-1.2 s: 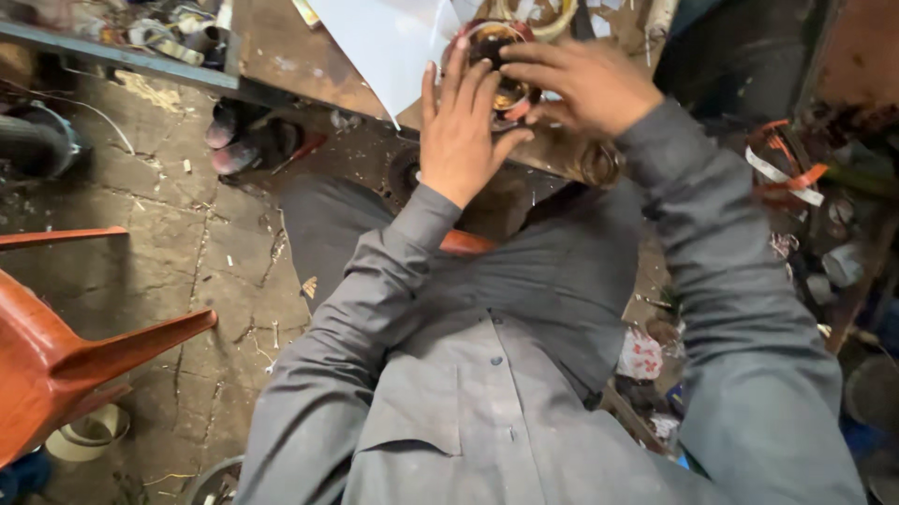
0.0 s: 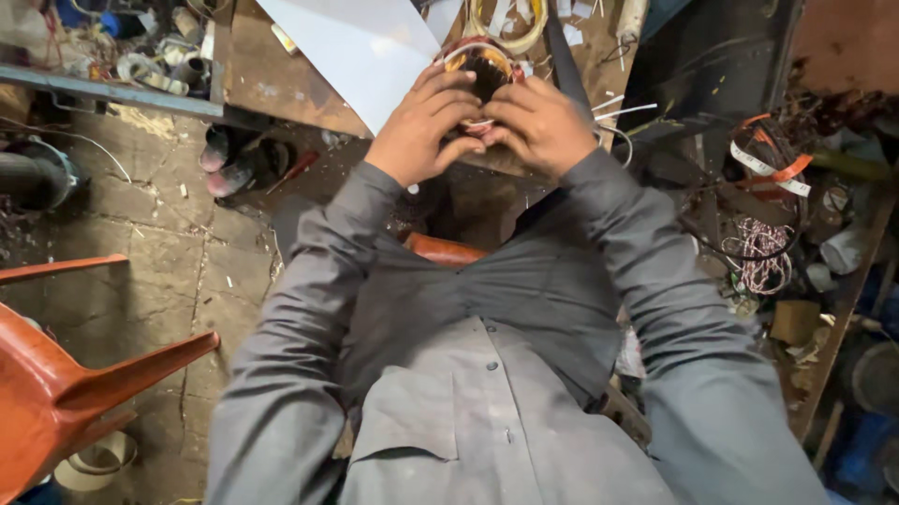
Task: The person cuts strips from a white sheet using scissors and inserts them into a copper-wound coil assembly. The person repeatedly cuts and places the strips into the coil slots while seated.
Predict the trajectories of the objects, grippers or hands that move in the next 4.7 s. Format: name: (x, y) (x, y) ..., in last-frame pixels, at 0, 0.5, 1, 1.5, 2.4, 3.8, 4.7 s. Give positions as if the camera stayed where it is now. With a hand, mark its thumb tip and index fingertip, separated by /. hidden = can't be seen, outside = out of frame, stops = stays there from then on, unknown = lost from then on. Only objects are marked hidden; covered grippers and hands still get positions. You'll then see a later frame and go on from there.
copper-wound coil assembly: (478, 81) (473, 99) (487, 103) (477, 98) (463, 108) (477, 110) (476, 100)
left hand: (475, 142)/(473, 117) (505, 157)/(486, 110) (458, 158)/(477, 124) (468, 162)/(490, 113) (489, 174)/(485, 127) (456, 172)/(464, 135) (470, 160)/(474, 126)
right hand: (493, 141)/(490, 113) (530, 185)/(547, 145) (500, 194)/(544, 121) (519, 163)/(530, 156) (612, 312)/(607, 300) (503, 266)/(503, 249) (525, 165)/(508, 97)

